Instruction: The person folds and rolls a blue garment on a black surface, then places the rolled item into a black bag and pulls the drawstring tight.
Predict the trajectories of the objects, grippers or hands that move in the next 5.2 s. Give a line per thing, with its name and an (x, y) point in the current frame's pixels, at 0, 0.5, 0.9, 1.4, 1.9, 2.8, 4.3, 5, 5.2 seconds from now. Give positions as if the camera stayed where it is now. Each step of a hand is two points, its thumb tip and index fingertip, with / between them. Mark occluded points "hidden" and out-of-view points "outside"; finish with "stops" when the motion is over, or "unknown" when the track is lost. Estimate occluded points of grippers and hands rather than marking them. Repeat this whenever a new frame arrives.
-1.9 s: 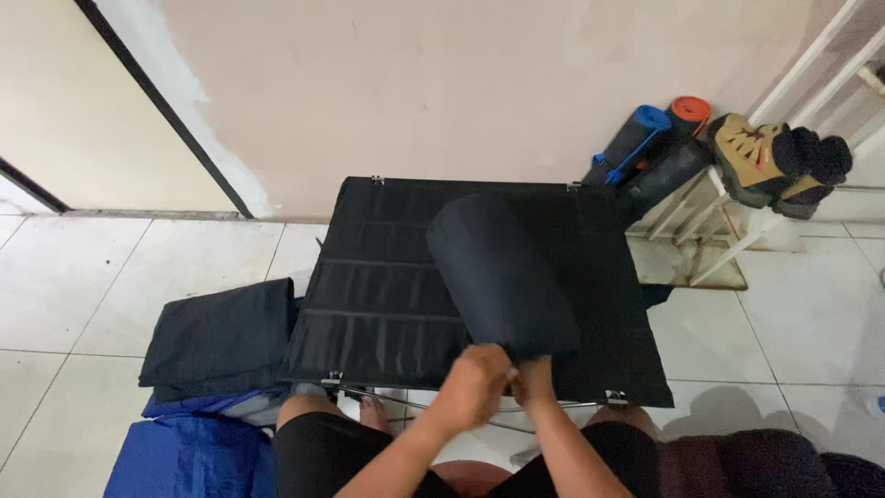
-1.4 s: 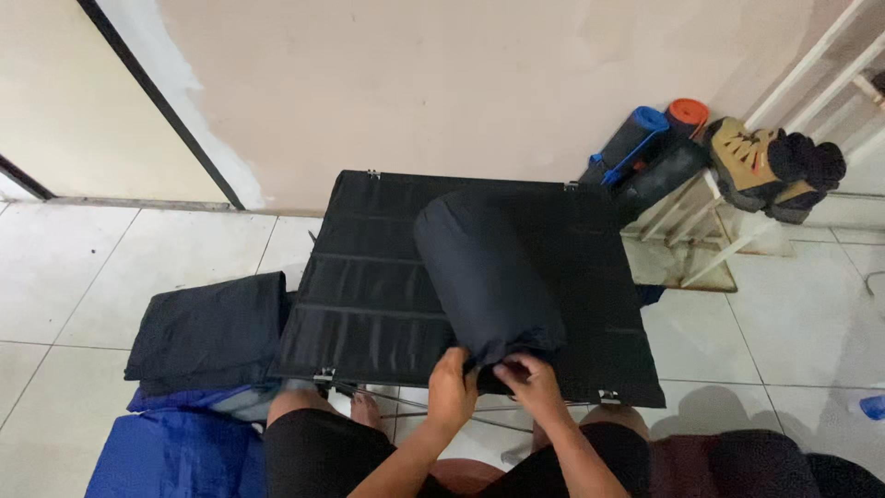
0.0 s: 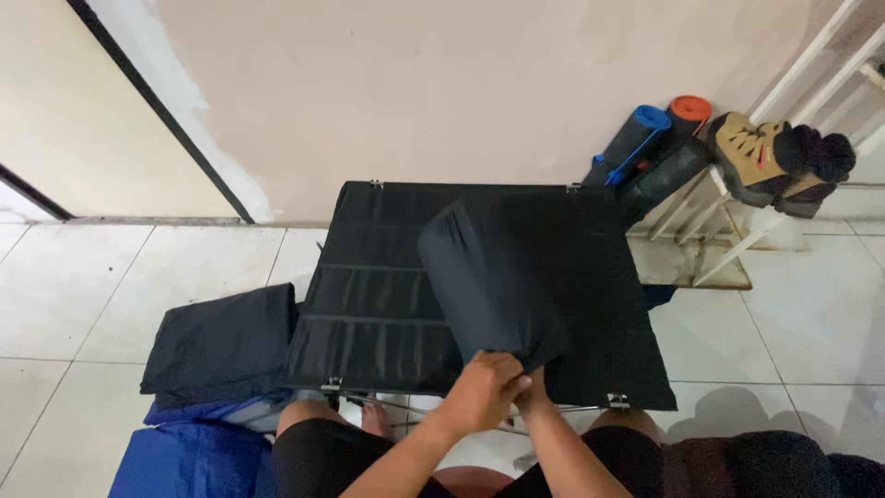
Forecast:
black drawstring bag: (491, 282) (495, 275) (487, 280) (469, 286) (468, 282) (476, 273) (465, 283) (430, 275) (428, 275)
left hand: (524, 377)/(508, 388) (485, 365)/(479, 374) (519, 380)/(513, 392) (503, 380)/(508, 385) (513, 421)/(515, 426) (522, 370)/(541, 320) (544, 371)/(556, 314) (565, 393)/(577, 346) (608, 415)/(610, 375)
right hand: (518, 365)/(520, 366) (498, 368)/(502, 367) (539, 342)/(518, 330) (507, 380)/(504, 405) (504, 356)/(509, 357) (553, 355)/(554, 372) (600, 350)/(602, 384) (597, 376)/(589, 353) (584, 366)/(586, 350)

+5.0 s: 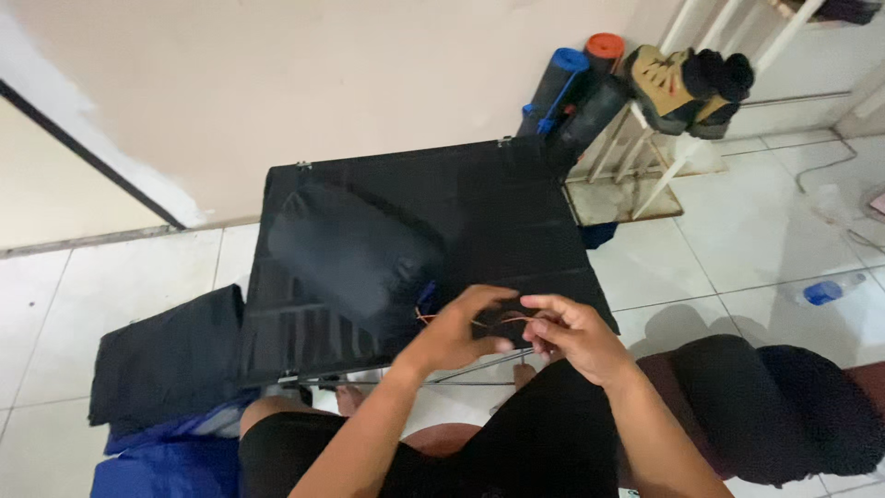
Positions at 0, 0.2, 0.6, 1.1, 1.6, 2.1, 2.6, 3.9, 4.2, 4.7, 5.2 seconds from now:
black drawstring bag: (357, 257) (354, 257) (355, 255) (363, 250) (367, 255) (399, 264) (420, 299) (424, 300) (422, 301) (417, 291) (422, 287)
left hand: (504, 347)/(510, 301) (541, 359)/(540, 322) (521, 329)/(520, 319) (432, 307)/(428, 299) (398, 217)/(384, 200) (315, 236)/(318, 247) (315, 267)/(334, 263) (363, 279)/(346, 269) (326, 293)/(320, 296) (418, 271)/(397, 247) (362, 266)/(342, 256)
right hand: (533, 326)/(524, 305) (522, 318)/(523, 303) (521, 314)/(519, 299) (618, 280)/(633, 273) (451, 300)/(468, 273) (484, 261)/(485, 265) (495, 251)/(492, 259) (465, 254)/(488, 243) (486, 312)/(511, 271) (448, 265)/(461, 241) (457, 258)/(480, 234)

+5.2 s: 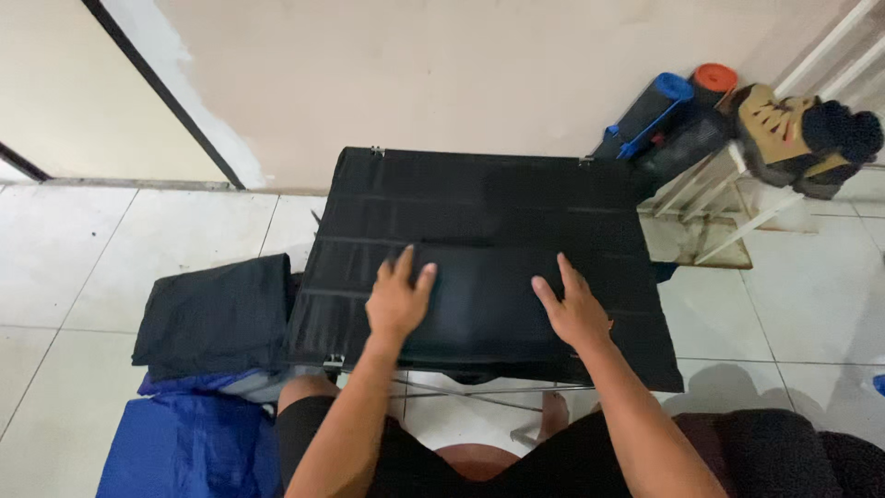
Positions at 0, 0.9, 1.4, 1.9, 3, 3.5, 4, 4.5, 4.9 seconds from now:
black drawstring bag: (487, 304) (478, 312) (475, 308) (475, 311) (425, 276) (427, 279) (433, 268) (441, 282) (435, 281)
left hand: (430, 270)/(408, 254) (482, 295)/(475, 262) (369, 282)/(363, 275) (362, 313)/(371, 313) (512, 299)/(497, 262) (467, 367)/(521, 313) (481, 344)/(528, 295) (532, 354)/(525, 354) (512, 346)/(511, 340)
right hand: (532, 282)/(557, 260) (484, 289)/(487, 264) (565, 264)/(565, 252) (583, 289)/(563, 292) (509, 381)/(502, 387) (531, 378)/(521, 384) (508, 395)/(501, 401) (541, 367)/(536, 375) (529, 379)/(528, 392)

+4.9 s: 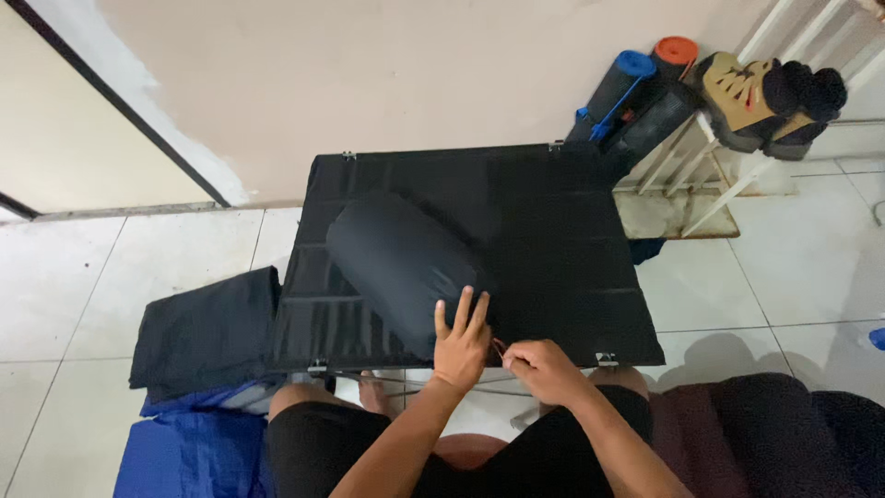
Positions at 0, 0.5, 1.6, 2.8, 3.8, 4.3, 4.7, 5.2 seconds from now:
left hand: (488, 330)/(488, 325) (499, 336)/(505, 341) (486, 339)/(493, 339) (497, 340)/(491, 339) (494, 331)/(486, 338) (474, 326)/(467, 331) (489, 342)/(491, 331) (487, 336)/(486, 328)
right hand: (506, 361)/(508, 374) (543, 324)/(538, 332) (518, 346)/(516, 347) (496, 336)/(505, 341) (490, 345)/(492, 342) (496, 340)/(497, 341) (496, 340)/(496, 343) (511, 341)/(514, 343)

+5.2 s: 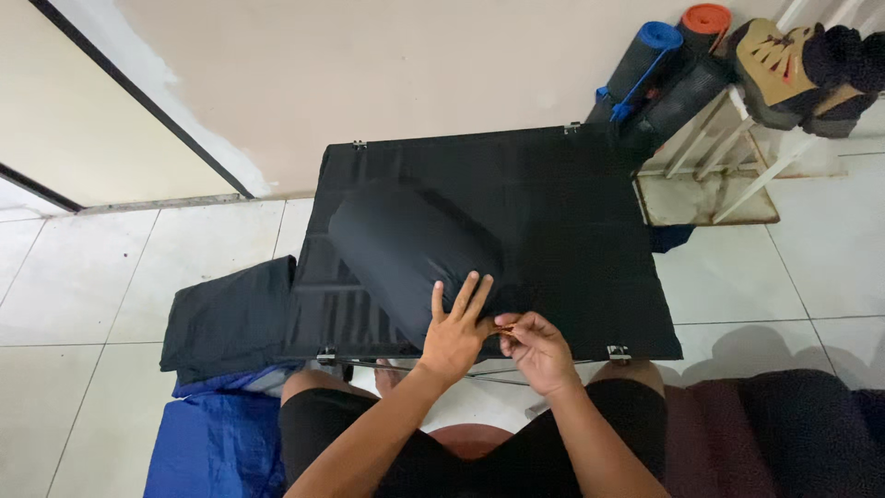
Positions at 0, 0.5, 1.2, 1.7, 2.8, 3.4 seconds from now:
black drawstring bag: (415, 264) (413, 258) (455, 277) (448, 275) (478, 295) (756, 387)
left hand: (490, 323)/(489, 316) (490, 330)/(490, 291) (387, 262)/(361, 245) (358, 256)/(354, 249) (382, 267)/(388, 283) (628, 302)/(609, 264)
right hand: (514, 329)/(518, 331) (537, 333)/(535, 324) (528, 247)/(554, 233) (535, 242)/(539, 216) (595, 304)/(567, 280) (855, 492)/(836, 472)

